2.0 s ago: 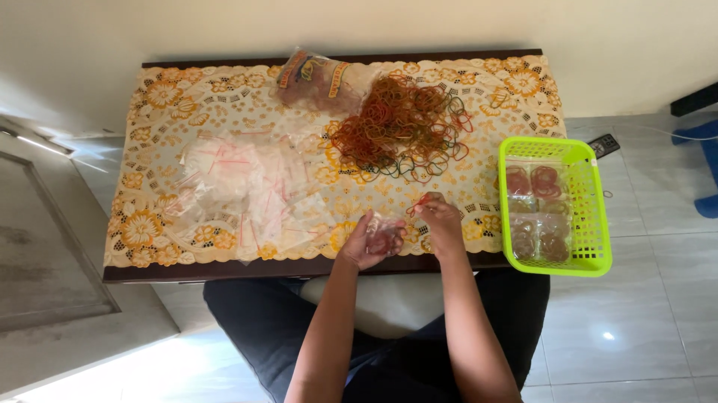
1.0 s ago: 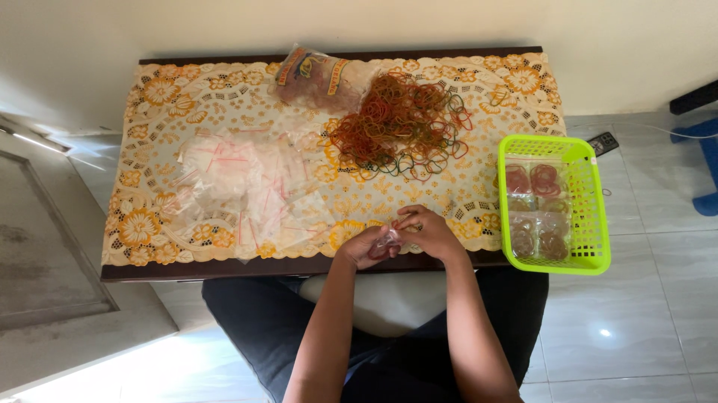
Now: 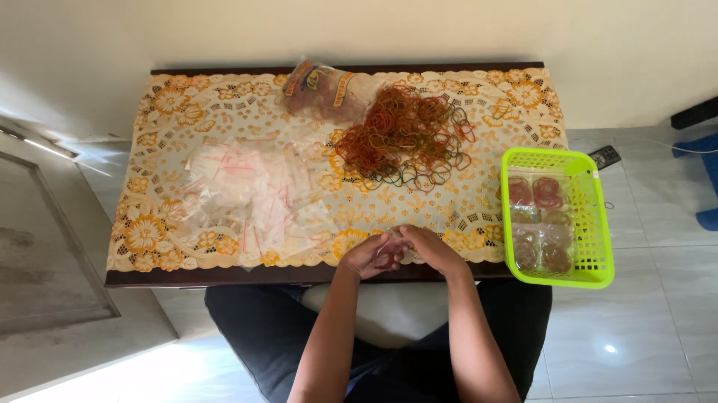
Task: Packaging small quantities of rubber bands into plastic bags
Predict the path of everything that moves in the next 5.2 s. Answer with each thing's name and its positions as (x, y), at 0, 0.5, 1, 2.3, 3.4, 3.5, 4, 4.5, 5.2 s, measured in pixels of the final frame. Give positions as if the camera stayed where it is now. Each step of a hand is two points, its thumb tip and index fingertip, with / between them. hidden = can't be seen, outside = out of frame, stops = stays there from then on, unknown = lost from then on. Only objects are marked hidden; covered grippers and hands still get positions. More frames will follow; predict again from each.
small clear zip bag of red rubber bands: (388, 253) (384, 256) (390, 247) (403, 238) (396, 236) stops
left hand: (390, 228)/(402, 242) (394, 235)/(397, 248) (389, 226)/(404, 237) (403, 235)/(406, 230) (394, 231)/(389, 235) stops
right hand: (394, 223)/(384, 236) (386, 235)/(392, 257) (414, 221)/(415, 251) (415, 216)/(414, 224) stops

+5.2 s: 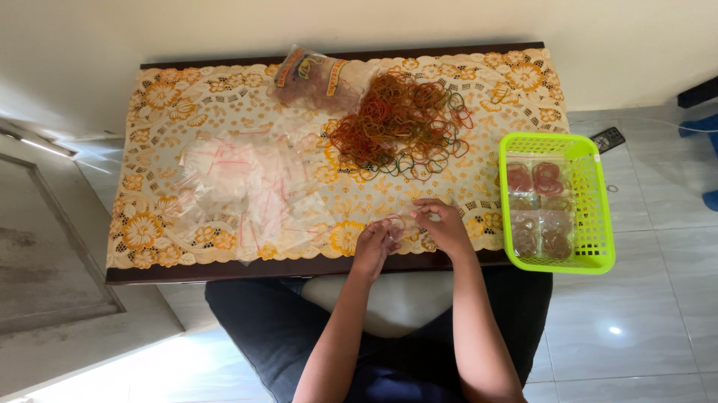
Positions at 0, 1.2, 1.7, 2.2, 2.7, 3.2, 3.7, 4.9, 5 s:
small clear zip bag of red rubber bands: (394, 228) (397, 232) (389, 246) (372, 211) (371, 210) (359, 201) (368, 201) (380, 240) (377, 243)
left hand: (388, 219)/(387, 226) (363, 216)/(390, 216) (371, 217)/(403, 229) (335, 192)/(378, 184) (349, 184)/(385, 189) (339, 163)/(359, 204) (345, 177)/(380, 183) (352, 209)/(401, 214) (352, 215)/(397, 220)
right hand: (412, 213)/(414, 219) (413, 220)/(412, 222) (394, 233)/(390, 228) (417, 207)/(411, 205) (370, 165)/(373, 159) (355, 158)/(359, 150) (357, 154)/(359, 151) (416, 220)/(416, 221) (419, 220)/(418, 222)

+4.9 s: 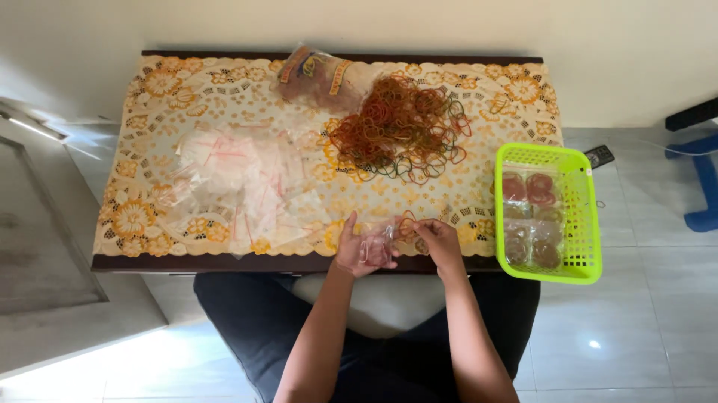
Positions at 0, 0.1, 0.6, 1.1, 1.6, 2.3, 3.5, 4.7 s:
small bunch of red rubber bands: (406, 226) (406, 229) (402, 232) (407, 230) (404, 240) (406, 246) (408, 246) (410, 227)
left hand: (351, 211)/(398, 218) (349, 217)/(394, 225) (348, 214)/(394, 214) (352, 217)/(397, 219) (344, 217)/(390, 214) (347, 217)/(396, 218) (351, 217)/(400, 220) (357, 219)/(403, 233)
right hand: (413, 225)/(413, 227) (416, 226)/(415, 228) (412, 229)/(407, 231) (419, 221)/(415, 226) (409, 237)/(406, 238) (416, 244)/(406, 241) (401, 258)/(404, 263) (409, 225)/(410, 224)

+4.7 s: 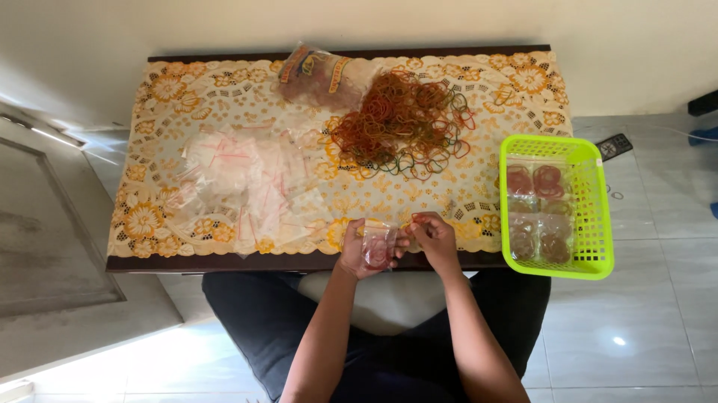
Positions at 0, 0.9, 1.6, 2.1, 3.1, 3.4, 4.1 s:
small clear zip bag of red rubber bands: (378, 245) (385, 247) (385, 246) (382, 217) (385, 220) (386, 220) (381, 227)
small bunch of red rubber bands: (413, 225) (410, 228) (419, 221) (433, 217) (388, 194) (385, 198) hidden
left hand: (360, 218)/(406, 232) (380, 220)/(406, 235) (379, 220)/(404, 229) (366, 198)/(391, 193) (377, 196)/(401, 202) (375, 196)/(401, 204) (376, 198)/(392, 204)
right hand: (411, 224)/(413, 222) (404, 229)/(403, 227) (421, 220)/(420, 221) (432, 216)/(434, 224) (386, 204)/(393, 206) (387, 213)/(390, 209) (379, 217)/(385, 219)

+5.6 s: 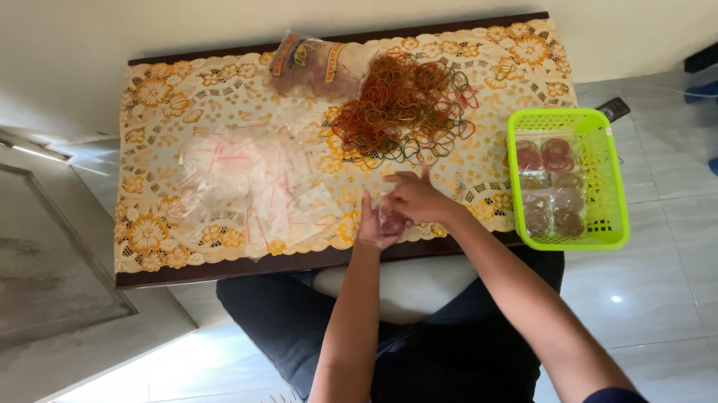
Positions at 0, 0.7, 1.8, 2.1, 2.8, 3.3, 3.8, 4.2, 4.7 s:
small clear zip bag of red rubber bands: (390, 218) (408, 222) (403, 218) (401, 219) (405, 217) (407, 219) (412, 220) stops
left hand: (364, 189)/(402, 193) (416, 221)/(408, 222) (409, 218)/(407, 219) (412, 218)/(410, 218) (409, 213)/(409, 212) (409, 218)/(407, 217) (416, 217)/(412, 216) (411, 215)/(411, 215) (410, 214)/(409, 214)
right hand: (383, 203)/(390, 212) (427, 207)/(415, 222) (420, 217)/(417, 216) (412, 224)/(411, 215) (422, 219)/(425, 216) (426, 217)/(427, 216) (429, 214)/(430, 215) (432, 214)/(431, 214) (435, 210)/(433, 210)

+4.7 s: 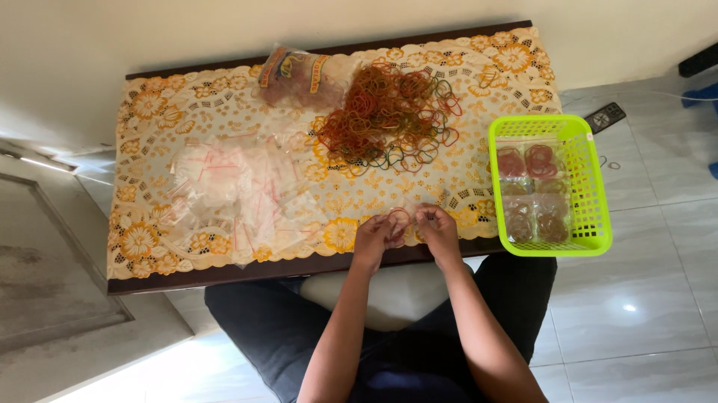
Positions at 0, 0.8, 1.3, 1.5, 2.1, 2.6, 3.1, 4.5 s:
small clear zip bag of red rubber bands: (401, 224) (408, 216) (399, 226) (399, 231) (395, 239) (389, 240) (383, 237) (346, 201)
left hand: (393, 218)/(393, 217) (391, 219)/(395, 218) (368, 210)/(389, 209) (374, 210)/(395, 211) (389, 214)/(386, 237) (380, 215)/(410, 233) (364, 210)/(402, 223) (323, 182)/(358, 177)
right hand: (418, 213)/(417, 213) (431, 206)/(429, 203) (419, 219)/(417, 215) (418, 220)/(417, 217) (402, 228)/(407, 207) (404, 224)/(408, 210) (403, 217)/(407, 207) (334, 132)/(331, 121)

